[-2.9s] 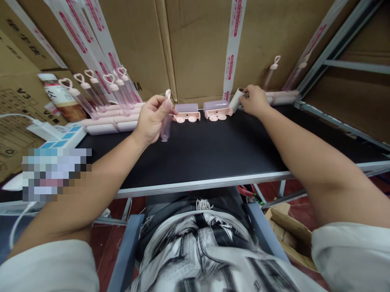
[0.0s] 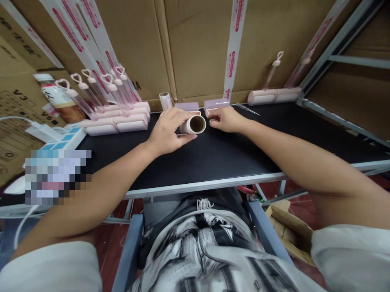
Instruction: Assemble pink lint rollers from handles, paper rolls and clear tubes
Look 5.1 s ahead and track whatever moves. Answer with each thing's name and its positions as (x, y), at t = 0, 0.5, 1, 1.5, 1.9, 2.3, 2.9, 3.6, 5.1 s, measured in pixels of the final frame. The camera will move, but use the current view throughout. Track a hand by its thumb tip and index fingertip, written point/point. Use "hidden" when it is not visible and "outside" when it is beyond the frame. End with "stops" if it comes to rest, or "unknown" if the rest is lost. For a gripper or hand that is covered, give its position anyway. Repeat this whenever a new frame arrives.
white paper roll: (193, 125) (193, 125) (195, 124) (194, 120) (191, 120) (189, 118) (186, 115) (199, 123) (192, 124)
small pink round end plug: hidden (215, 120) (211, 119) (210, 109) (202, 116) (200, 113) (194, 109) hidden hidden
left hand: (196, 136)/(197, 118) (195, 137)/(196, 119) (196, 136)/(198, 118) (192, 131)/(194, 116) (193, 131)/(193, 115) (193, 128)/(190, 112) (194, 123)/(188, 110) (203, 141)/(200, 109) (196, 135)/(194, 118)

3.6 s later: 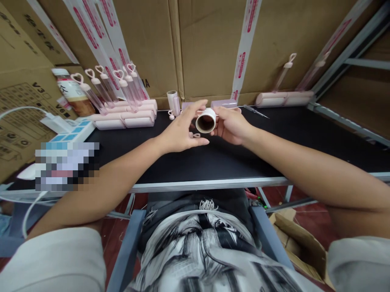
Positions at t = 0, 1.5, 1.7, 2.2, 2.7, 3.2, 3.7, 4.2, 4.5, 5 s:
white paper roll: (206, 121) (199, 122) (199, 122) (199, 119) (199, 119) (198, 114) (196, 113) (189, 103) (178, 101) (196, 112)
small pink round end plug: hidden (227, 115) (216, 113) (211, 114) (209, 114) (206, 106) (203, 103) (190, 87) hidden hidden
left hand: (209, 140)/(209, 107) (203, 133)/(201, 116) (202, 133)/(201, 116) (199, 133)/(199, 116) (199, 133)/(199, 117) (198, 128)/(194, 119) (199, 128)/(193, 122) (197, 115)/(185, 104) (186, 102)/(176, 99) (197, 125)/(191, 115)
right hand: (208, 105)/(210, 115) (226, 122)/(227, 121) (220, 118)/(226, 119) (209, 125)/(216, 123) (208, 124)/(212, 120) (215, 121)/(221, 95) (213, 127)/(210, 103) (204, 131)/(198, 119) (197, 148)/(189, 140) (232, 116)/(232, 114)

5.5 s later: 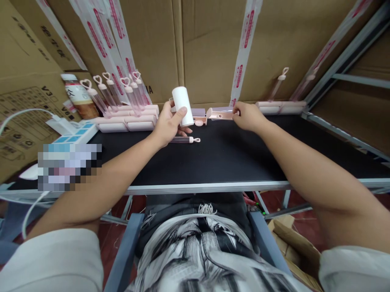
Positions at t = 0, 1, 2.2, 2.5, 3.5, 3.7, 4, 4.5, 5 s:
clear tube handle with pink heart top: (184, 140) (184, 140) (184, 140) (184, 140) (184, 140) (184, 140) (184, 140) (184, 140) (195, 144)
white paper roll: (183, 106) (197, 125) (202, 137) (203, 139) (202, 129) (202, 128) (209, 134) (179, 109) (173, 123)
pink roller frame: (221, 114) (208, 141) (214, 146) (215, 148) (217, 127) (216, 126) (220, 125) (192, 110) (184, 123)
left hand: (189, 106)/(181, 104) (202, 126)/(199, 107) (208, 139)/(207, 124) (209, 142)/(208, 127) (204, 144)/(201, 108) (203, 142)/(200, 107) (204, 148)/(211, 120) (178, 107)/(178, 94) (184, 115)/(176, 101)
right hand: (234, 117)/(232, 115) (219, 113)/(210, 118) (214, 113)/(216, 131) (212, 114)/(216, 132) (225, 105)/(214, 119) (224, 101)/(225, 118) (215, 107)/(221, 125) (197, 145)/(189, 136) (202, 144)/(203, 136)

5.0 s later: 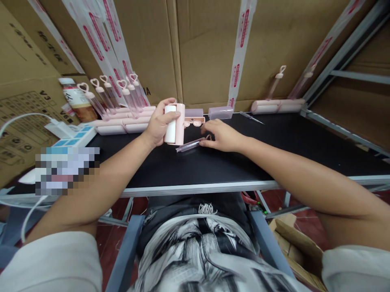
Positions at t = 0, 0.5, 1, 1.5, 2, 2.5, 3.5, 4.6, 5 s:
clear tube handle with pink heart top: (193, 144) (197, 135) (196, 133) (196, 132) (196, 133) (197, 134) (198, 131) (170, 135) (171, 135)
white paper roll: (171, 124) (166, 125) (169, 128) (169, 128) (171, 129) (173, 129) (190, 91) (196, 120) (197, 121)
pink roller frame: (180, 124) (175, 127) (179, 129) (178, 129) (180, 130) (182, 131) (192, 105) (188, 125) (188, 126)
left hand: (181, 116)/(173, 103) (176, 119)/(174, 106) (181, 121)/(179, 108) (184, 121)/(178, 110) (186, 122)/(177, 111) (188, 123)/(179, 111) (200, 124)/(201, 117) (190, 126)/(184, 135) (193, 126)/(185, 134)
right hand: (200, 144)/(201, 137) (206, 137)/(203, 138) (203, 136)/(193, 131) (202, 136)/(192, 128) (203, 136)/(193, 127) (202, 137)/(193, 129) (197, 134)/(197, 132) (221, 120)/(224, 114) (225, 122)/(227, 111)

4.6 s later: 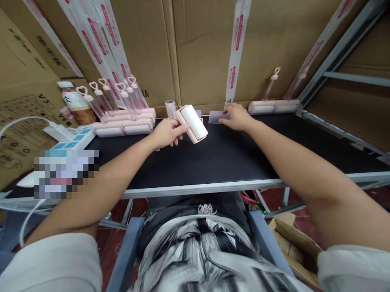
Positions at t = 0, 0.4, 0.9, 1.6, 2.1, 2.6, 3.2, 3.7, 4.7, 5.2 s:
clear tube handle with pink heart top: (169, 136) (170, 136) (169, 137) (169, 137) (169, 137) (170, 138) (170, 139) (169, 139) (301, 51) (303, 71)
white paper roll: (194, 122) (195, 123) (194, 122) (193, 120) (194, 120) (195, 124) (196, 127) (193, 125) (253, 88) (266, 102)
pink roller frame: (186, 127) (186, 127) (186, 127) (185, 125) (185, 127) (187, 130) (187, 131) (186, 129) (261, 82) (271, 97)
translucent purple roller cover: (219, 117) (220, 115) (218, 111) (202, 111) (198, 117) (199, 122) (198, 125) (195, 124) (252, 91) (264, 103)
left hand: (188, 127)/(182, 136) (191, 128)/(183, 136) (190, 126)/(183, 135) (191, 123)/(182, 135) (191, 125)/(181, 135) (190, 129)/(182, 138) (189, 131)/(183, 139) (185, 133)/(183, 139) (198, 142)/(199, 140) (199, 145)/(200, 143)
right hand: (219, 121)/(222, 115) (223, 123)/(225, 112) (222, 111)/(229, 111) (209, 118)/(218, 118) (206, 125)/(213, 124) (204, 133)/(212, 125) (206, 125)/(209, 124) (201, 132)/(197, 122) (270, 80)/(279, 75) unknown

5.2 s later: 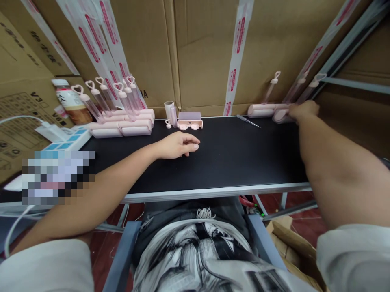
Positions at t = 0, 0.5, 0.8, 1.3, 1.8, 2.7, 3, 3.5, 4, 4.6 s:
clear tube handle with pink heart top: (304, 76) (305, 93) (302, 94) stops
white paper roll: (270, 106) (281, 119) stops
pink roller frame: (275, 102) (282, 114) stops
translucent purple roller cover: (268, 109) (280, 121) stops
clear pinkish tube: (173, 115) (173, 115) (173, 115) (171, 115) (198, 122) (190, 125) (192, 127) (194, 130) (196, 136) (193, 141)
pink heart-loop cap: (168, 124) (168, 124) (168, 124) hidden hidden (179, 118) (180, 121) (183, 123) (183, 134) (187, 141)
left hand: (198, 148)/(199, 145) (200, 153)/(201, 149) (200, 155)/(201, 150) (178, 135)/(175, 139) (169, 125)/(167, 123) (183, 120)/(181, 119) (184, 124)/(181, 122) (184, 126)/(184, 124) (190, 142)/(185, 142) (187, 147)/(184, 145)

